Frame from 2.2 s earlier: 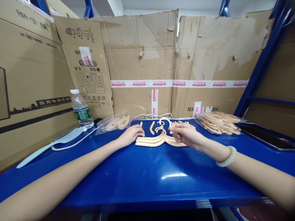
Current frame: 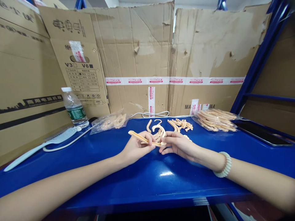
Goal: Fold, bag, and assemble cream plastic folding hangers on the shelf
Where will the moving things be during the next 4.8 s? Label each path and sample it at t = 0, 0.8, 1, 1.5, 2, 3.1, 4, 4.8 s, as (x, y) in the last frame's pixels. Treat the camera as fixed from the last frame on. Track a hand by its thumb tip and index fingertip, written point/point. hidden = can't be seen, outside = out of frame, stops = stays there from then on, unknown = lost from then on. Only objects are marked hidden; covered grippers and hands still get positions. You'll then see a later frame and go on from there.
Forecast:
cream plastic hanger hook: (159, 130) (161, 130) (161, 131) (161, 132) (159, 130) (154, 129) (147, 133) (152, 138)
cream plastic hanger arm: (173, 125) (173, 125) (173, 125) (173, 125) (173, 125) (174, 125) (166, 117) (167, 131)
left hand: (157, 145)/(150, 146) (157, 148)/(151, 151) (157, 149)/(152, 153) (159, 150)/(153, 151) (156, 143)/(149, 137) (158, 145)/(150, 137) (159, 147)/(151, 139) (159, 149)/(151, 140)
right hand: (160, 139)/(161, 139) (159, 144)/(163, 141) (158, 146)/(164, 143) (159, 146)/(163, 143) (156, 144)/(162, 143) (174, 129)/(172, 131) (170, 130)/(171, 119) (160, 145)/(160, 137)

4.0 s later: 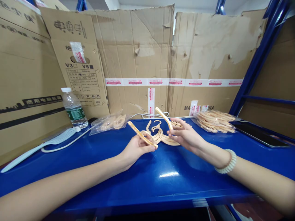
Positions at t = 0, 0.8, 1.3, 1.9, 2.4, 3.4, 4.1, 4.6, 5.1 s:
cream plastic hanger hook: (147, 134) (152, 139) (152, 135) (152, 135) (155, 129) (160, 125) (160, 132) stops
cream plastic hanger arm: (141, 136) (141, 136) (144, 135) (143, 136) (141, 134) (145, 140) (147, 147) stops
cream plastic hanger arm: (165, 118) (167, 132) (167, 134) (166, 134) (166, 130) (176, 138) (174, 147) stops
left hand: (159, 148)/(151, 140) (159, 150)/(151, 141) (160, 151)/(156, 143) (158, 151)/(155, 142) (158, 146)/(151, 143) (139, 140)/(136, 140) (139, 146)/(137, 145) (139, 145)/(137, 145) (137, 144)/(135, 147)
right hand: (170, 131)/(171, 120) (160, 146)/(160, 138) (160, 149)/(160, 143) (158, 151)/(158, 144) (158, 147)/(160, 140) (180, 138)/(180, 137) (182, 150)/(183, 146) stops

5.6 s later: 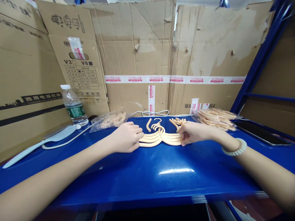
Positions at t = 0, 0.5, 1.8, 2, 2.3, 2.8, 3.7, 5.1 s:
cream plastic hanger hook: (158, 120) (158, 120) (158, 120) (158, 120) (158, 120) (158, 120) (158, 120) (163, 115)
left hand: (138, 139)/(136, 141) (139, 135)/(139, 138) (136, 135)/(137, 137) (135, 135)/(138, 136) (134, 135)/(137, 135) (133, 130)/(138, 133) (132, 126)/(138, 133) (146, 126)/(151, 129)
right hand: (183, 145)/(185, 142) (183, 147)/(186, 142) (178, 123)/(185, 126) (178, 122)/(185, 125) (178, 121)/(186, 125) (178, 121)/(185, 125) (176, 122)/(183, 126) (168, 115)/(168, 114)

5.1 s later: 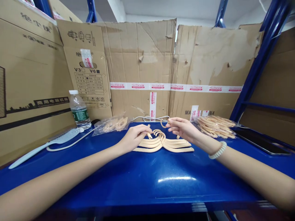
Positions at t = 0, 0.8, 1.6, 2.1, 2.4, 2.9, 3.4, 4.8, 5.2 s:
cream plastic hanger hook: (164, 121) (169, 127) (163, 133) (166, 134) (166, 133) (156, 138) (151, 135) (149, 136) (150, 140)
cream plastic hanger arm: (149, 132) (142, 135) (146, 147) (145, 148) (145, 145) (147, 140) (145, 138) (142, 136) (144, 138)
cream plastic hanger arm: (175, 130) (175, 130) (175, 130) (175, 130) (175, 130) (175, 130) (175, 129) (169, 129) (168, 132)
left hand: (147, 131)/(152, 134) (153, 143)/(148, 139) (156, 149)/(153, 154) (158, 152)/(154, 156) (159, 150)/(154, 146) (161, 155)/(156, 144) (159, 149)/(153, 143) (159, 149)/(155, 144) (161, 152)/(156, 147)
right hand: (169, 122)/(169, 121) (164, 138)/(165, 135) (160, 143)/(162, 144) (160, 146)/(164, 145) (160, 145)/(163, 145) (157, 150)/(160, 150) (182, 136)/(175, 138) (163, 140)/(161, 138) (160, 147)/(158, 143)

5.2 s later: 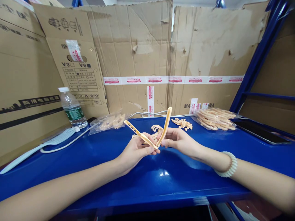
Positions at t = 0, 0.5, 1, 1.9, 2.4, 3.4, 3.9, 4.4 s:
cream plastic hanger hook: (147, 136) (149, 132) (151, 132) (155, 125) (153, 112) (159, 132) stops
cream plastic hanger arm: (141, 135) (143, 134) (143, 134) (141, 132) (137, 124) (148, 150) stops
cream plastic hanger arm: (166, 128) (167, 130) (165, 131) (168, 129) (173, 125) (175, 149) stops
left hand: (160, 149)/(154, 144) (160, 149)/(156, 141) (159, 150)/(157, 140) (157, 146)/(151, 141) (140, 126)/(138, 123) (135, 149)/(136, 150) (135, 144)/(136, 149) (138, 141)/(138, 145)
right hand: (159, 144)/(156, 140) (160, 151)/(157, 144) (159, 154)/(156, 144) (157, 147)/(157, 142) (178, 127)/(178, 124) (188, 151)/(189, 146) stops

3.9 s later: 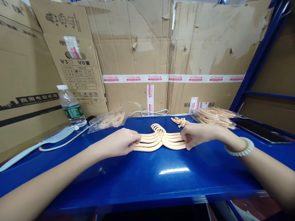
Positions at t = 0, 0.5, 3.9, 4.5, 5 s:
stack of cream folding hangers: (161, 140) (161, 140) (154, 124) stops
left hand: (134, 143)/(135, 147) (137, 140)/(137, 144) (150, 137)/(154, 128) (147, 136)/(149, 130) (145, 134)/(148, 131)
right hand: (189, 149)/(190, 146) (187, 150)/(190, 145) (172, 160)/(159, 142) (157, 139)/(159, 125) (189, 111)/(190, 114)

